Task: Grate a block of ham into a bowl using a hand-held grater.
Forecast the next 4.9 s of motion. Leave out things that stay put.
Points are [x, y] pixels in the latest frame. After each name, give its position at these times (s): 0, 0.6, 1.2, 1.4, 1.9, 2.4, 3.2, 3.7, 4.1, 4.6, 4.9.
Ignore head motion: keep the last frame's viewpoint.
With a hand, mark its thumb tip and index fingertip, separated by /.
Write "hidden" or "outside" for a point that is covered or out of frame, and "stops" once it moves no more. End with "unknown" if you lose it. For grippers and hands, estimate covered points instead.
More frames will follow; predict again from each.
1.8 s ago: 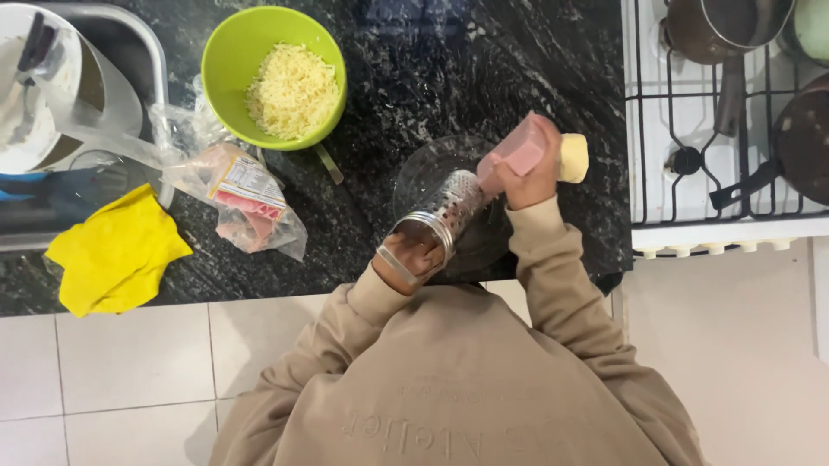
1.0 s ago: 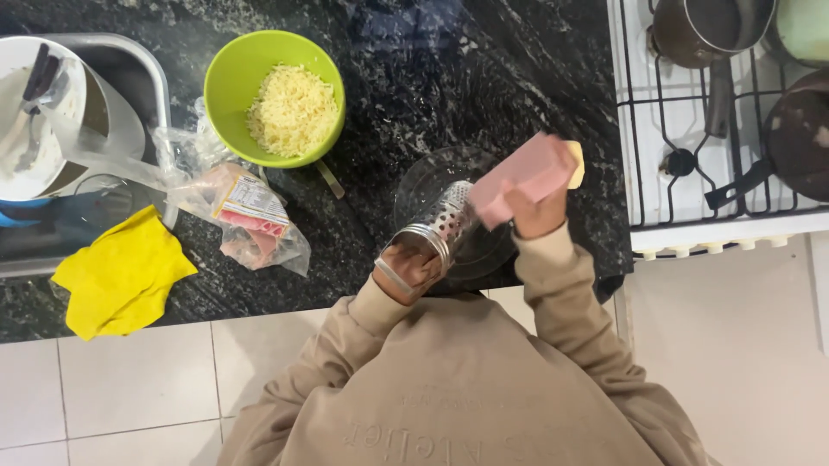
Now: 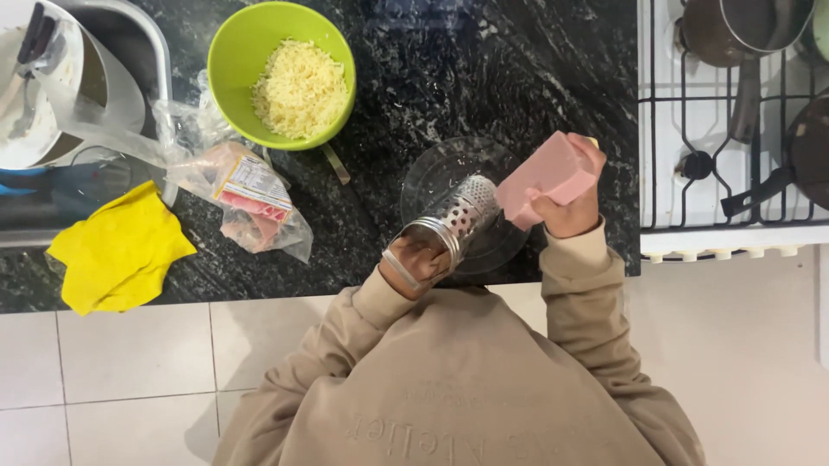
pink ham block: [545, 179] [531, 176] [509, 164] [515, 184] [531, 158] [526, 158] [525, 178] [525, 196] [539, 179] [526, 183] [549, 184]
right hand: [528, 193]/[574, 138] [504, 199]/[545, 148] [491, 184]/[514, 133] [496, 215]/[524, 154] [517, 169]/[560, 121] [504, 159]/[557, 130] [490, 208]/[571, 149] [491, 209]/[571, 171] [506, 182]/[584, 157] [493, 189]/[561, 167] [522, 186]/[600, 170]

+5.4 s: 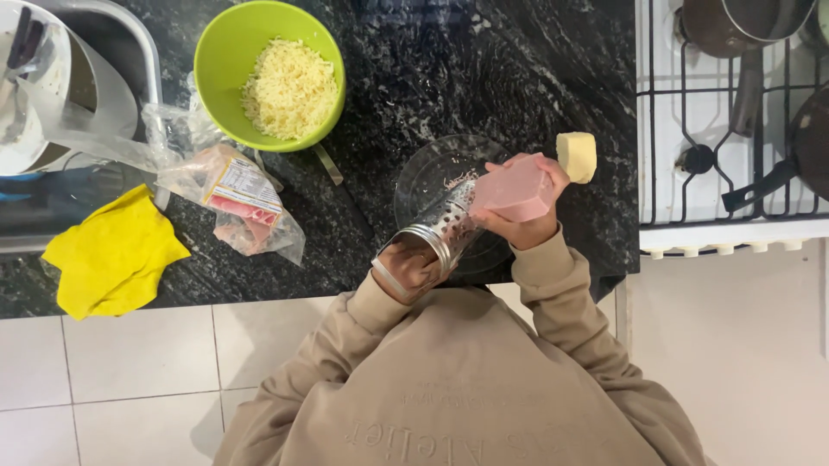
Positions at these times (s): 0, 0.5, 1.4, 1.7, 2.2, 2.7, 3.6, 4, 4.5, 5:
pink ham block: [512, 190] [530, 186] [516, 172] [521, 182] [538, 172] [525, 174] [509, 186] [526, 182] [528, 169] [528, 167]
left hand: [443, 262]/[434, 263] [442, 265]/[448, 253] [442, 262]/[450, 248] [443, 261]/[446, 255] stops
right hand: [475, 218]/[537, 162] [496, 205]/[554, 152] [477, 188]/[545, 139] [479, 206]/[553, 149] [507, 182]/[576, 137] [493, 195]/[549, 135] [489, 217]/[511, 144] [517, 203]/[527, 126] [509, 180]/[538, 117] [507, 179]/[541, 122]

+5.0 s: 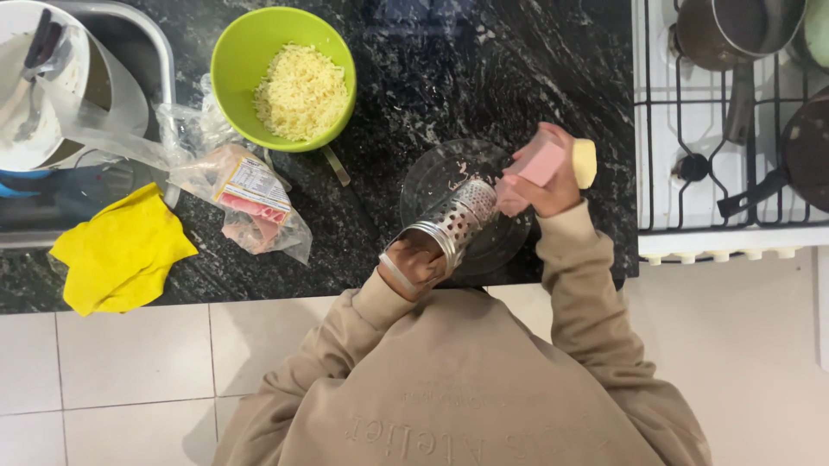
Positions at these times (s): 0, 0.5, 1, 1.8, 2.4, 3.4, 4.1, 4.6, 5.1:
pink ham block: [531, 168] [517, 165] [516, 167] [524, 164] [524, 165] [515, 188] [517, 187] [522, 185] [527, 188]
right hand: [510, 180]/[544, 125] [491, 178]/[530, 122] [493, 179]/[533, 126] [500, 171]/[548, 125] [496, 172]/[555, 130] [481, 204]/[540, 156] [486, 202]/[542, 151] [510, 195]/[537, 140] [515, 200]/[528, 138]

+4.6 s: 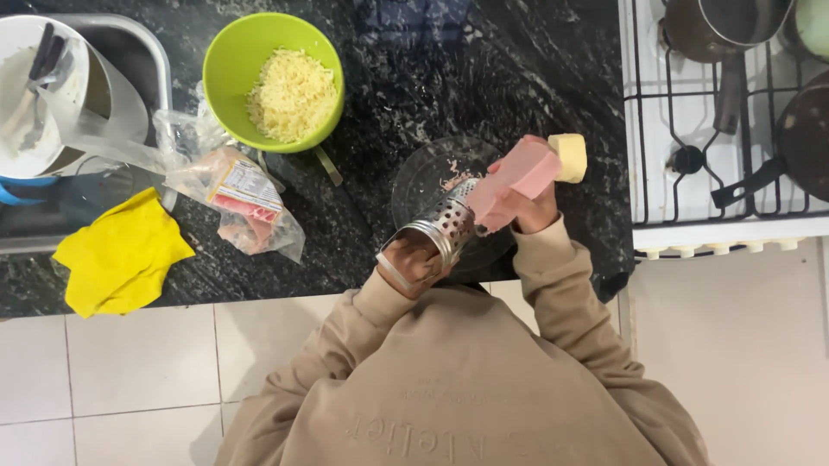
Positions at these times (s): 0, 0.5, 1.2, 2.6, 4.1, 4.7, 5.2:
pink ham block: [513, 183] [515, 184] [505, 160] [519, 167] [509, 166] [506, 175] [543, 160]
left hand: [445, 264]/[446, 256] [440, 269]/[444, 262] [443, 270]/[451, 258] [446, 265]/[450, 256] [446, 264]/[452, 255] [445, 270]/[449, 261] [434, 276]/[438, 271]
right hand: [501, 193]/[526, 139] [506, 197]/[517, 137] [485, 175]/[508, 117] [497, 176]/[531, 124] [482, 178]/[530, 129] [479, 181]/[524, 141] [519, 168]/[581, 126]

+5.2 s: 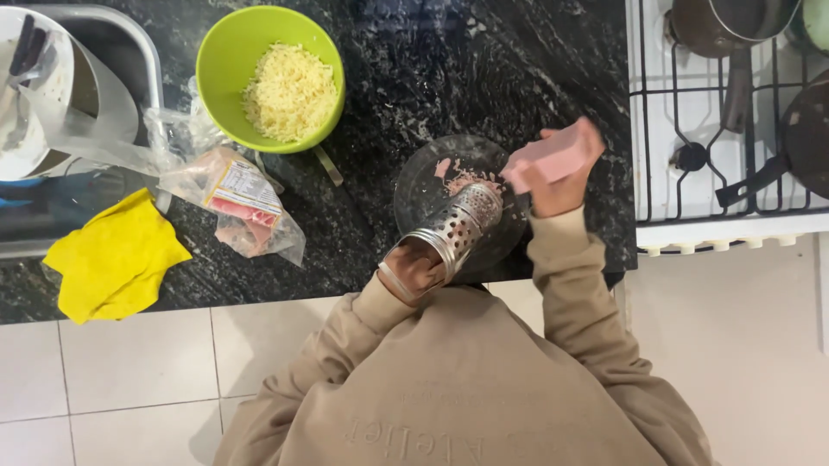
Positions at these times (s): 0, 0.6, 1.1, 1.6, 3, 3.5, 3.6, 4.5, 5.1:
pink ham block: [548, 158] [500, 93] [498, 119] stops
cylindrical metal grater: [452, 229] [440, 231] stops
small ham scrap: [443, 167] [443, 167] [457, 182] [472, 197] [470, 201] [480, 196] [479, 195] [459, 224] [475, 189]
right hand: [522, 165]/[586, 122] [495, 120]/[507, 64] [441, 177]/[436, 173] [477, 217]/[467, 209] [476, 213]/[469, 206] [489, 201]/[483, 195] [490, 206]/[485, 196] [475, 227]/[466, 220] [486, 191]/[478, 184]

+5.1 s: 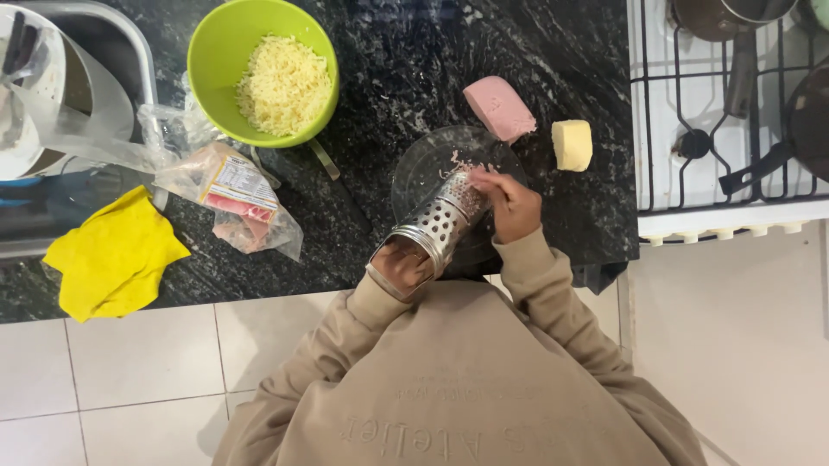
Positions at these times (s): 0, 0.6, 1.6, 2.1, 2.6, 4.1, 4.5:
small ham scrap: [475, 180] [490, 192] [465, 202] [472, 198] hidden hidden hidden
left hand: [423, 268]/[433, 256] [432, 264]/[437, 256] [426, 271]/[432, 260] [435, 266]/[443, 253] [436, 267]/[444, 253] [439, 259]/[444, 247] [438, 266]/[444, 253]
right hand: [487, 181]/[479, 175] [494, 196]/[496, 185] [467, 203]/[468, 201] [481, 199]/[477, 195] [476, 237]/[469, 201] [482, 221]/[469, 189] [488, 233]/[468, 210]

